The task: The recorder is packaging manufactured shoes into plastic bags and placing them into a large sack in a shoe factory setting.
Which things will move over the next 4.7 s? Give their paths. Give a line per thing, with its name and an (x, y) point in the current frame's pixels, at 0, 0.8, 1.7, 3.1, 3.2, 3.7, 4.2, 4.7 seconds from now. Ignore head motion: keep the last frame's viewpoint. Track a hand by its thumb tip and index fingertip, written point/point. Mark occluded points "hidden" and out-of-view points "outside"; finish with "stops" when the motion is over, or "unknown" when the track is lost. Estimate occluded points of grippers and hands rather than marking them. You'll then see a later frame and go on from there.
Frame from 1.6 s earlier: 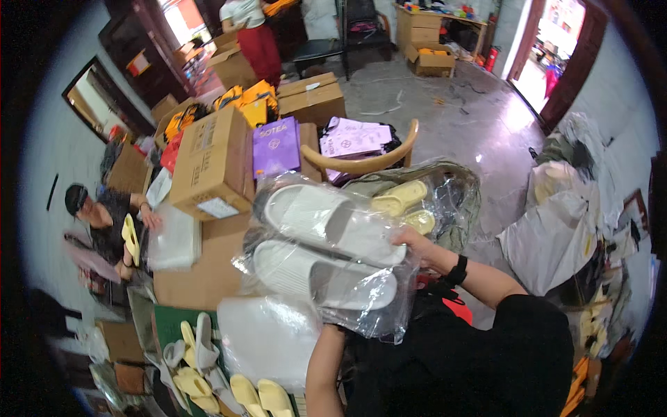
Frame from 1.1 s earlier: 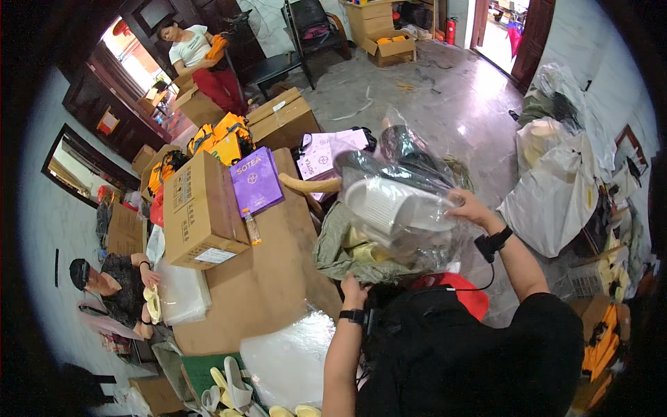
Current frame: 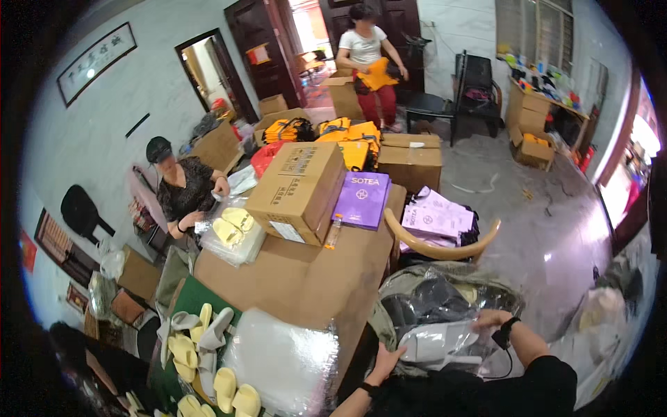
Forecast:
bagged pair of white slippers: (443, 344) (433, 340) (471, 377) stops
green woven sack filled with slippers: (443, 313) (470, 331) (516, 311) (487, 332) (484, 338) (524, 372) outside hidden
left hand: (406, 345)/(390, 334) (408, 363)/(397, 355) (394, 375)/(388, 371) (446, 399)/(441, 404) (450, 394)/(447, 398) (475, 385)/(476, 382) (520, 373)/(522, 369) outside
right hand: (473, 325)/(476, 326) (457, 322)/(461, 315) (476, 301)/(479, 287) (484, 302)/(485, 294) (483, 303)/(484, 294) (450, 285)/(449, 282) (419, 352)/(413, 352) outside

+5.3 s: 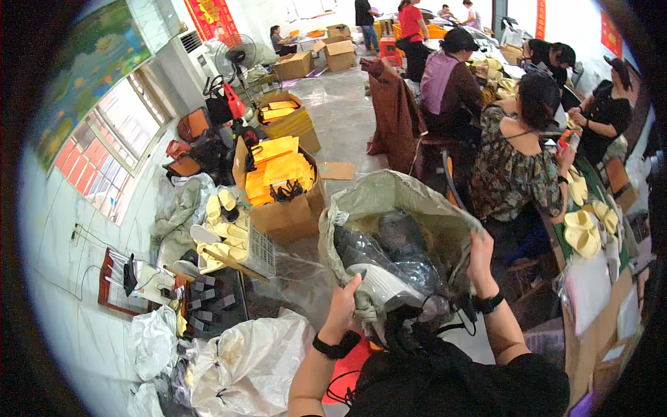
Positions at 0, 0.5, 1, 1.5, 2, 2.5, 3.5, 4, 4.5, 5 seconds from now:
green woven sack filled with slippers: (396, 250) (398, 199) (374, 167) (354, 117) (346, 90) (332, 73) (318, 51) (321, 47) (325, 36) (350, 22)
left hand: (357, 275)/(366, 278) (380, 224)/(381, 230) (367, 188)/(370, 198) (347, 124)/(352, 133) (326, 102)/(329, 105) (313, 83)/(316, 85) (300, 54)/(304, 56) (308, 48)/(312, 54) (324, 38)/(326, 41) (350, 21)/(354, 23)
right hand: (473, 229)/(466, 224) (444, 211)/(445, 221) (424, 167)/(423, 173) (410, 127)/(408, 133) (374, 86)/(373, 91) (356, 68)/(354, 71) (326, 49)/(326, 52) (321, 41)/(321, 43) (331, 32)/(331, 33) (356, 17)/(356, 16)

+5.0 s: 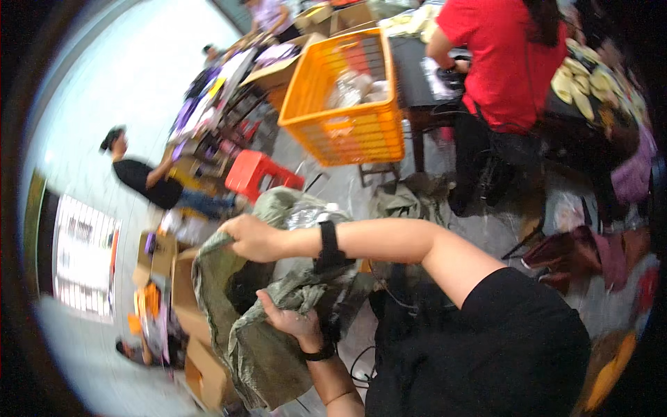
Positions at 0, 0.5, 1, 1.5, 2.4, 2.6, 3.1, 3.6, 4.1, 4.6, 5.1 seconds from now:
green woven sack filled with slippers: (266, 297) (298, 187) (326, 193) (318, 203) (310, 206) (310, 212) (306, 237) (357, 214) (391, 203) (401, 208) (404, 217)
empty green woven sack: (412, 198) (412, 198) (406, 221) (405, 217) (421, 250) (421, 250) (421, 250) (421, 250) (421, 250) (512, 258) (493, 269)
left hand: (258, 296)/(280, 278) (327, 192)/(339, 195) (323, 229)/(319, 223) (326, 250)/(331, 248) (281, 201)/(275, 188) (269, 212)/(274, 211) (241, 229)/(253, 226) (274, 179)/(291, 176) (311, 182)/(328, 184) (327, 191)/(312, 175) (375, 266)/(388, 257)
right hand: (234, 248)/(222, 242) (349, 200)/(350, 197) (410, 241)/(414, 235) (402, 227)/(400, 226) (340, 246)/(345, 251) (330, 249)/(338, 260) (360, 263)/(363, 278) (433, 218)/(426, 225) (446, 204)/(443, 218) (454, 228)/(463, 235) (485, 273)/(490, 289)

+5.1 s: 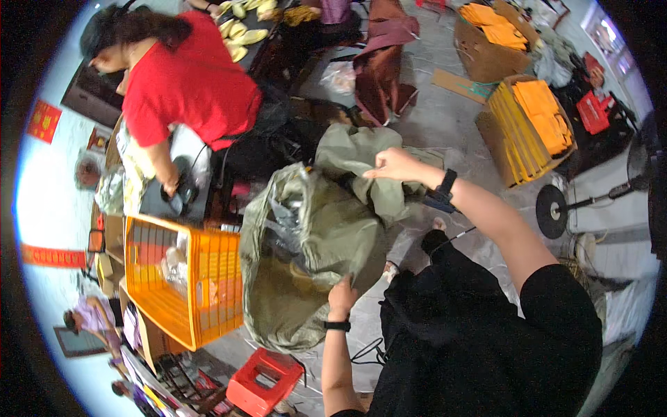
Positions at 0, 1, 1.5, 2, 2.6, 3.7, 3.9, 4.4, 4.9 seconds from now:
empty green woven sack: (375, 167) (454, 120) (438, 80) (412, 58) (410, 32) (387, 4) outside outside outside
left hand: (355, 289)/(348, 276) (448, 67)/(451, 67) (431, 24)/(434, 26) outside/(415, 1) outside outside outside outside outside
right hand: (370, 176)/(388, 170) (498, 71)/(491, 73) (462, 23)/(450, 21) (467, 21)/(467, 32) (444, 6)/(439, 7) outside outside outside outside

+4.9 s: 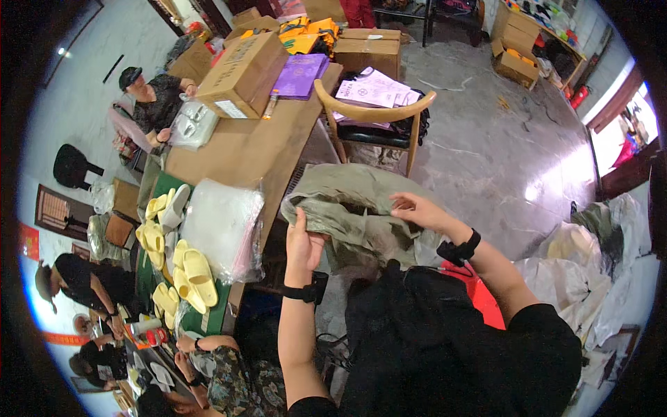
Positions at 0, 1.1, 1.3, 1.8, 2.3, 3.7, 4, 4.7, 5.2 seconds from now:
empty green woven sack: (360, 214) (365, 132) (377, 124) (375, 94) (407, 111) (376, 117) (370, 113) (371, 147) (360, 122)
left hand: (300, 209)/(314, 201) (299, 150)/(309, 134) (299, 143)/(302, 132) (295, 85)/(296, 83) (319, 89)/(318, 87) (315, 103)/(323, 115) (315, 125)/(312, 131) (335, 173)/(341, 150) (347, 199)/(346, 200)
right hand: (394, 213)/(390, 201) (458, 135)/(461, 133) (474, 121)/(476, 120) (465, 100)/(467, 100) (420, 102)/(428, 99) (450, 158)/(451, 165) (443, 153)/(450, 159) (453, 180)/(454, 171) (382, 151)/(382, 137)

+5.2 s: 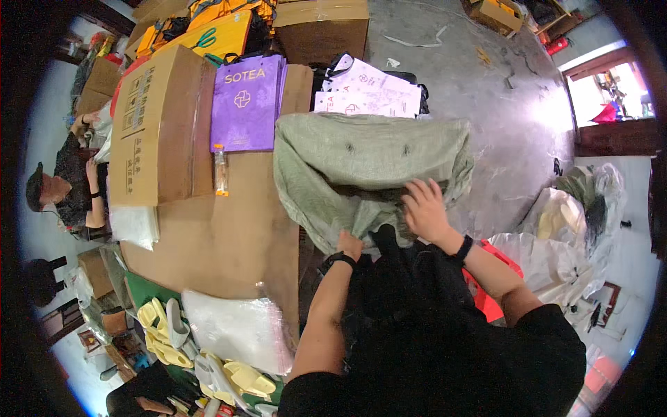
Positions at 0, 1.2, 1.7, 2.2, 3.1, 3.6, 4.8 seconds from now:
empty green woven sack: (370, 177) (349, 202) (326, 221) stops
pair of light gray slippers: (216, 379) (216, 379) (216, 379) (195, 369) (215, 336) (216, 314) (285, 311)
left hand: (356, 247)/(354, 245) (343, 281)/(333, 262) (250, 380)/(234, 390) (238, 378)/(224, 377) (290, 326)/(275, 319) (293, 324)/(274, 319) (269, 321)/(253, 315)
right hand: (406, 216)/(404, 196) (390, 243)/(381, 226) (289, 353)/(279, 346) (254, 376)/(232, 355) (221, 325)/(212, 312) (223, 300)/(211, 291) (297, 302)/(292, 302)

